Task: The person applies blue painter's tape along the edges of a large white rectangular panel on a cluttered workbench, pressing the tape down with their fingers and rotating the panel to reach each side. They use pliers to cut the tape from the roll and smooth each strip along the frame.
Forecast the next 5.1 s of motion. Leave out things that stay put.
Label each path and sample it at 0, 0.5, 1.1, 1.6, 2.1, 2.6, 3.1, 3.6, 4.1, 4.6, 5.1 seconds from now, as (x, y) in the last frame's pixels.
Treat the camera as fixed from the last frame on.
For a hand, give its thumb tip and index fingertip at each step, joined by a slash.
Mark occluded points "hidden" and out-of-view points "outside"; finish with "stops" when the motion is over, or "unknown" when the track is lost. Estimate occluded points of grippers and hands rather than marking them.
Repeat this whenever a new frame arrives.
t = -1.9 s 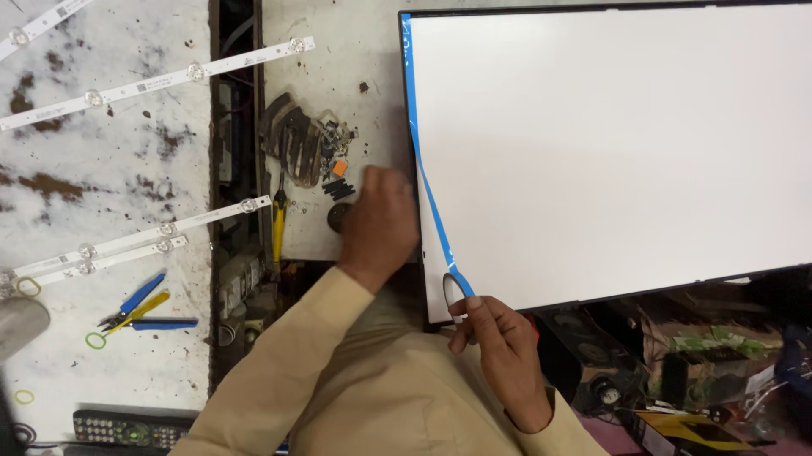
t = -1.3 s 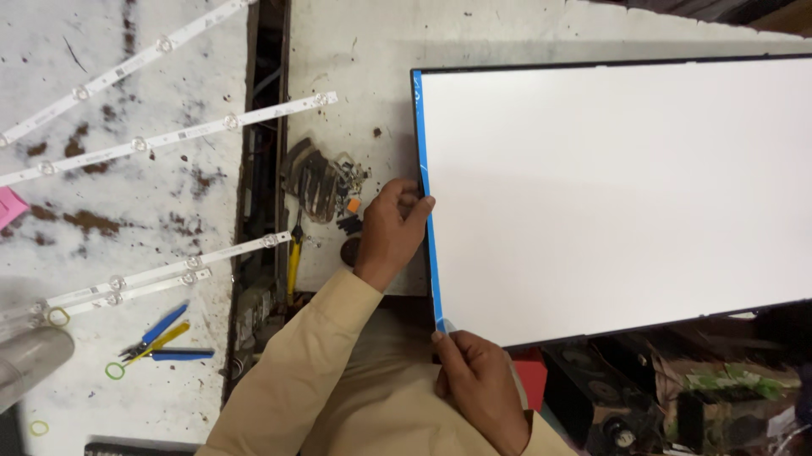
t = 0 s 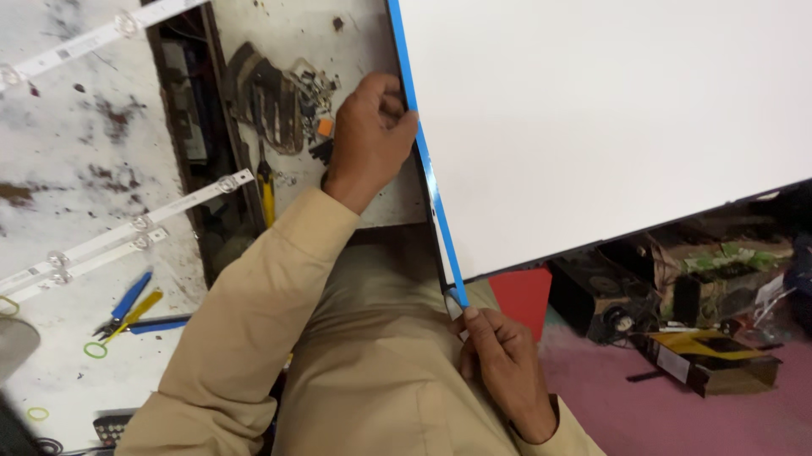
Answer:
roll of blue tape: (458, 305) (444, 305) (448, 301) (450, 299) (445, 303) (462, 279) (443, 275) (441, 269) (447, 264) (449, 269) (447, 282)
left hand: (419, 109)/(406, 84) (407, 88)/(401, 67) (413, 87)/(405, 67) (412, 113)/(395, 91) (441, 305)/(441, 307) (459, 280)/(462, 282) (450, 271)/(452, 277) (456, 268)/(449, 293) (462, 266)/(459, 289) (463, 265)/(457, 291) (455, 277)/(446, 290)
right hand: (471, 311)/(454, 335) (457, 301)/(447, 331) (454, 297)/(442, 325) (452, 293)/(441, 321) (451, 296)/(439, 319) (469, 287)/(463, 300) (475, 307)/(470, 298) (436, 124)/(420, 125) (447, 138)/(423, 151) (453, 194)/(435, 204) (451, 191)/(427, 198)

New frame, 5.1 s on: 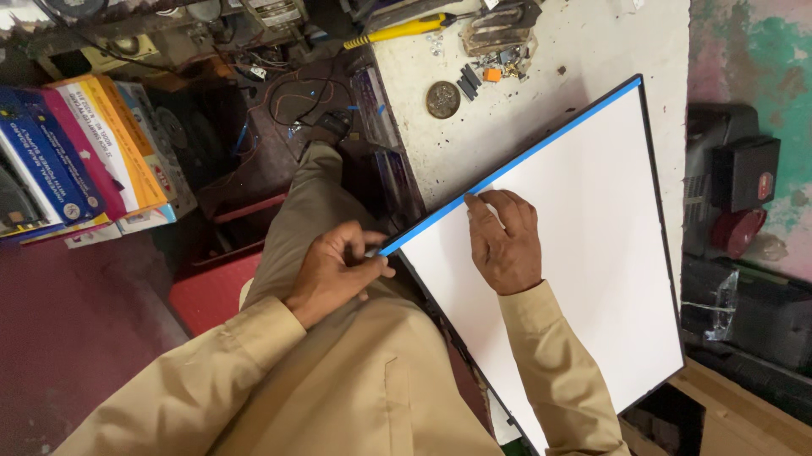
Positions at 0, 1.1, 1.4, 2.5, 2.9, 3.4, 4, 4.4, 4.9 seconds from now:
left hand: (382, 258)/(364, 257) (388, 252)/(378, 255) (385, 254)/(377, 258) (381, 254)/(373, 258) (377, 258)/(371, 258) (373, 258)/(361, 254) (374, 259)/(380, 238) (385, 250)/(384, 233) (397, 245)/(401, 231)
right hand: (473, 214)/(468, 195) (465, 222)/(458, 202) (449, 237)/(439, 219) (451, 247)/(424, 227) (446, 261)/(410, 241) (488, 228)/(460, 202) (565, 147)/(559, 128) (596, 123)/(592, 104) (643, 76)/(667, 67)

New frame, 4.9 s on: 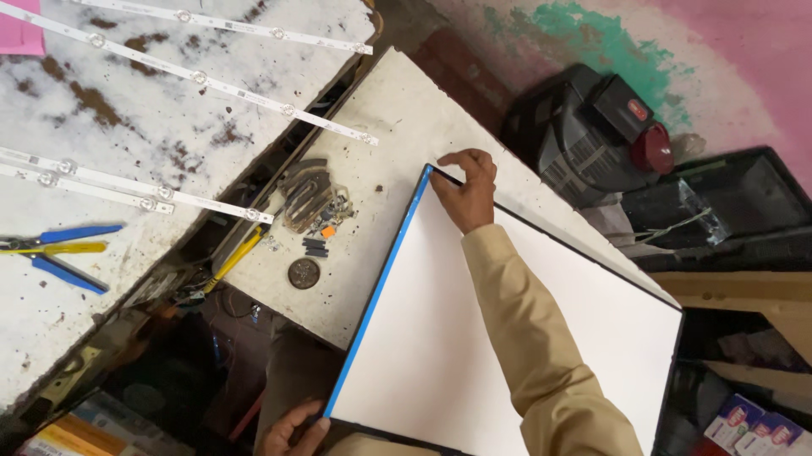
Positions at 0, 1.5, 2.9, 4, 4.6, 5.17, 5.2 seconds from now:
blue-handled cutting pliers: (48, 250) (85, 225) (394, 388) (372, 403) (363, 400) stops
left hand: (343, 400)/(344, 381) (338, 403)/(333, 390) (337, 408)/(332, 409) (337, 412)/(340, 415) stops
right hand: (426, 166)/(436, 152) (99, 208)/(97, 204) (408, 410)/(383, 393) (367, 413)/(395, 424) (363, 407)/(391, 417) (364, 410)/(402, 410) (365, 410)/(404, 408)

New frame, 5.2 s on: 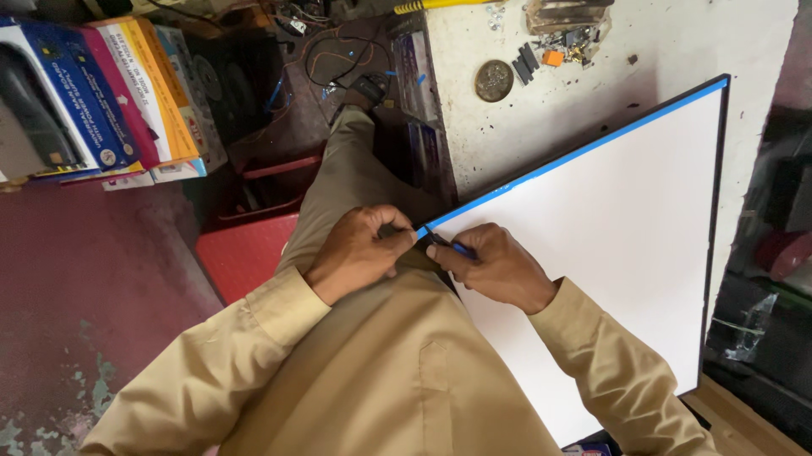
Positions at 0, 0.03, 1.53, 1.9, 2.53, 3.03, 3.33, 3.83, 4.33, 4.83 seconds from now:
roll of blue tape: (400, 234) (400, 235) (401, 236) (379, 231) outside outside outside stops
blue-handled cutting pliers: (445, 244) (445, 245) (448, 247) (465, 257) (471, 228) (553, 265) (559, 256) stops
left hand: (413, 236)/(409, 240) (413, 237)/(410, 240) (410, 239)/(408, 240) (384, 242)/(384, 233) outside outside (401, 165)/(394, 152) (402, 215)/(420, 212) (400, 214)/(417, 213) (449, 205)/(455, 182)
right hand: (433, 252)/(463, 279) (433, 253)/(465, 278) (434, 258)/(475, 275) (450, 271)/(466, 284) (452, 238)/(453, 246) (544, 272)/(566, 249) (541, 257)/(585, 247) (441, 250)/(431, 226) (447, 252)/(429, 226) (495, 227)/(486, 196)

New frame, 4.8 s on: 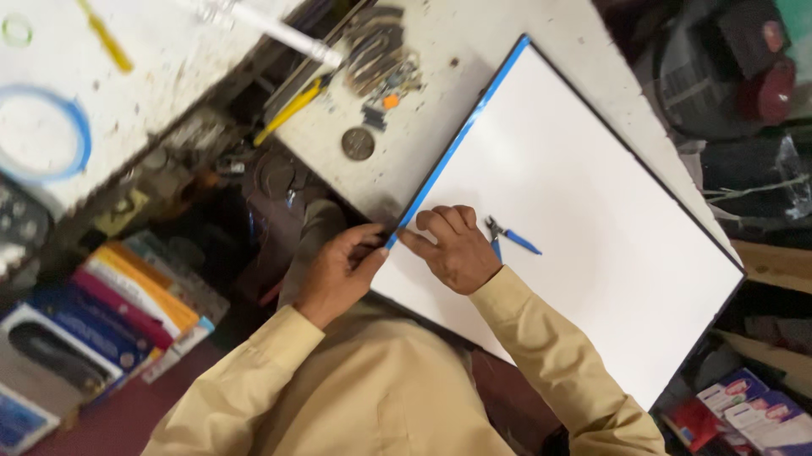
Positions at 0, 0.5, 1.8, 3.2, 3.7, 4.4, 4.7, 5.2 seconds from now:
roll of blue tape: (38, 132) (38, 132) (38, 132) (38, 132) (38, 132) (81, 115) (238, 200) (419, 306)
left hand: (382, 253)/(379, 232) (394, 222)/(397, 208) (427, 182)/(441, 151) (534, 46)/(559, 12) (517, 43)/(521, 1) (97, 156)/(86, 134) (235, 246)/(226, 242) (418, 336)/(404, 325)
right hand: (428, 250)/(402, 232) (462, 156)/(460, 143) (531, 36)/(539, 38) (543, 49)/(542, 31) (552, 50)/(558, 43) (412, 106)/(418, 101) (337, 267)/(337, 237) (441, 352)/(436, 338)

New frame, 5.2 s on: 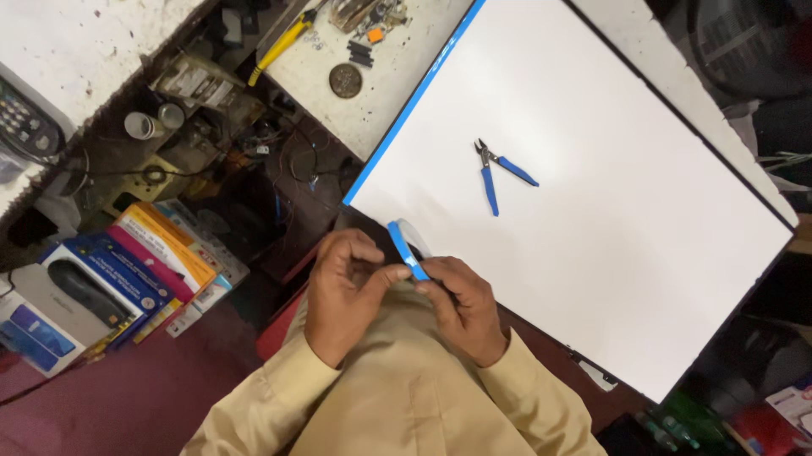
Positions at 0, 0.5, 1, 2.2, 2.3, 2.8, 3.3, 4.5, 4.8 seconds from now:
roll of blue tape: (410, 251) (460, 222) (507, 146) outside outside outside outside outside (573, 0)
left hand: (397, 267)/(381, 254) (423, 206)/(434, 191) (459, 104)/(456, 103) outside outside outside outside outside outside
right hand: (423, 285)/(416, 269) (460, 261)/(463, 243) (489, 146)/(508, 116) outside outside outside outside outside outside

